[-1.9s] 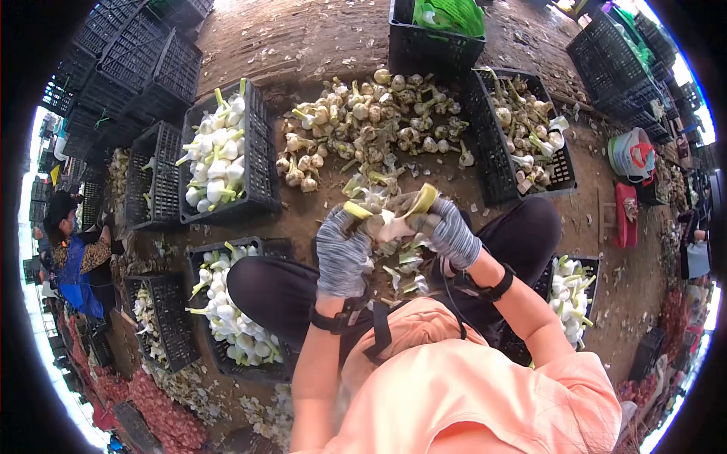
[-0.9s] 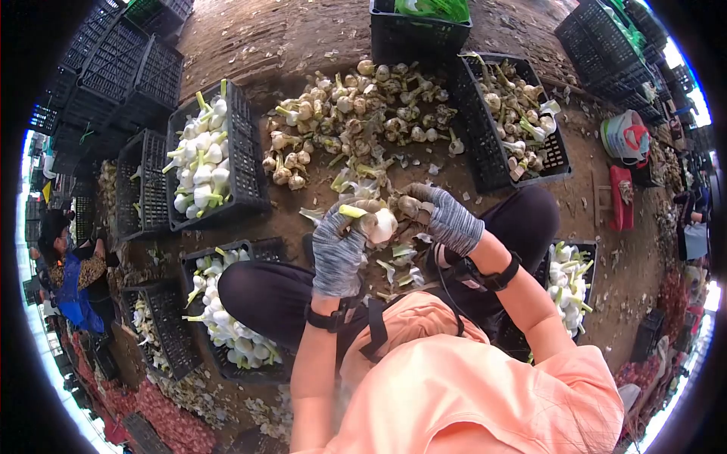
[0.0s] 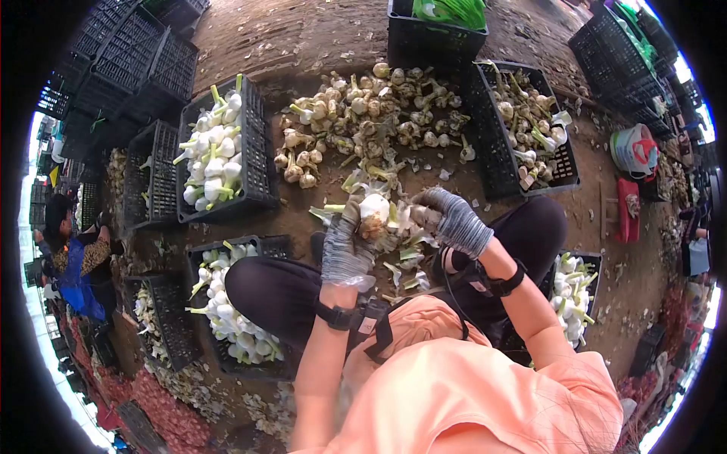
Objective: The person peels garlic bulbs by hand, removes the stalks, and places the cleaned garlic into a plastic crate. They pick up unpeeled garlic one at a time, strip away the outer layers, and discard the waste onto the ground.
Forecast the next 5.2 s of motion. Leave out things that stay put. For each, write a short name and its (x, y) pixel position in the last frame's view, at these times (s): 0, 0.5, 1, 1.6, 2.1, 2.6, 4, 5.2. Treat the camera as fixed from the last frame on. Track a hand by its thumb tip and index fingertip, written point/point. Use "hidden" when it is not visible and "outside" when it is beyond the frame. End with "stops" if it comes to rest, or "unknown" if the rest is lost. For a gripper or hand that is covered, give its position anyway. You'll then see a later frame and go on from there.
garlic bulb with green stalk: (374, 213) (383, 210) (387, 207) (386, 202) (388, 207) (387, 203) (373, 205) (169, 282)
left hand: (350, 206)/(360, 202) (364, 209)/(365, 205) (372, 208)/(368, 203) (375, 210)/(369, 208) (374, 209)/(369, 208) (370, 211)/(365, 209) (360, 213)/(368, 206) (167, 290)/(158, 283)
right hand: (417, 214)/(415, 200) (396, 213)/(399, 201) (399, 208)/(405, 201) (404, 213)/(406, 200) (403, 196)/(402, 196) (407, 215)/(411, 192) (418, 193)/(413, 187) (361, 185)/(366, 185)

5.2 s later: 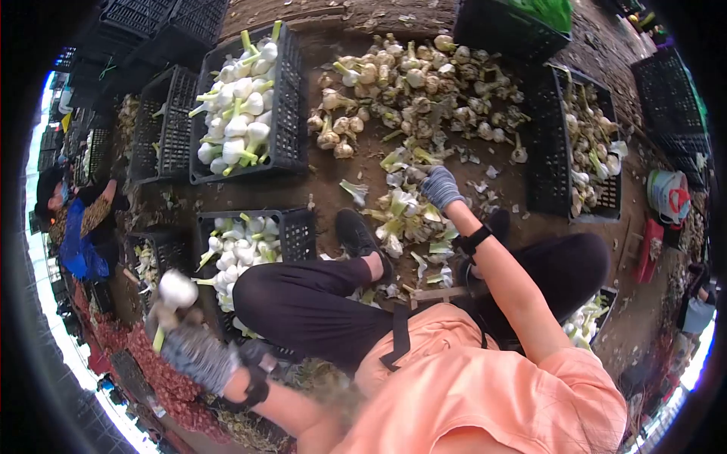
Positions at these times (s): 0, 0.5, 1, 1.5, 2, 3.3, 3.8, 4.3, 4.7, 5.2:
garlic bulb with green stalk: (343, 149) (338, 149) (361, 190) (422, 242) (439, 258) (446, 243) (452, 263) (456, 263) (452, 275) (436, 236)
left hand: (175, 303)/(164, 290) (229, 307)/(215, 306) (374, 213)/(347, 191) (423, 266)/(410, 217) (407, 242)/(436, 232) (425, 239)/(430, 209) (438, 262)/(437, 237) (455, 265)/(449, 241) (433, 266)/(439, 246) (420, 240)/(433, 226)
right hand: (411, 174)/(415, 174) (344, 155)/(343, 142) (371, 208)/(378, 175) (435, 227)/(432, 214) (465, 255)/(466, 234) (464, 260)/(462, 237) (478, 230)/(485, 214) (473, 256)/(473, 238) (479, 251)/(476, 236) (480, 246)/(474, 238)

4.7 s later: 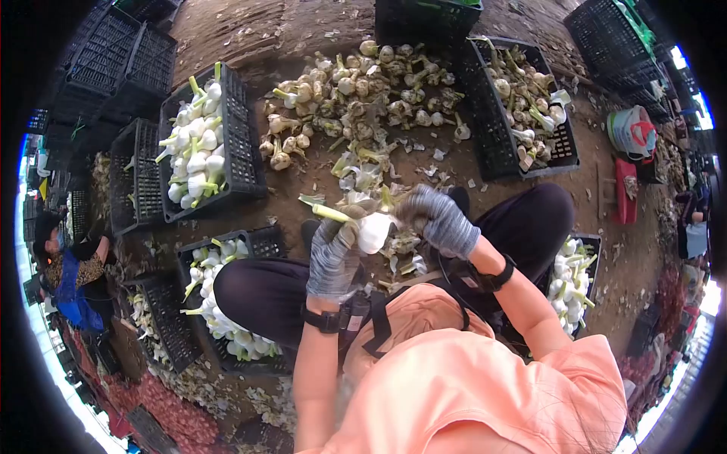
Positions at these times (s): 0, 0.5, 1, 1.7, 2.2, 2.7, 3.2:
garlic bulb with green stalk: (374, 232) (363, 208) (375, 206) (370, 201) (378, 214) (382, 221) (371, 218)
left hand: (355, 228)/(363, 213) (351, 215)/(364, 203) (357, 213)/(370, 208) (350, 207)/(360, 204) (355, 206)/(359, 208) (363, 211)/(360, 205) (353, 207)/(352, 214)
right hand: (412, 214)/(405, 201) (404, 205)/(403, 203) (391, 214)/(397, 203) (422, 202)/(423, 193) (385, 198)/(389, 194) (394, 207)/(395, 201) (386, 213)/(389, 206)

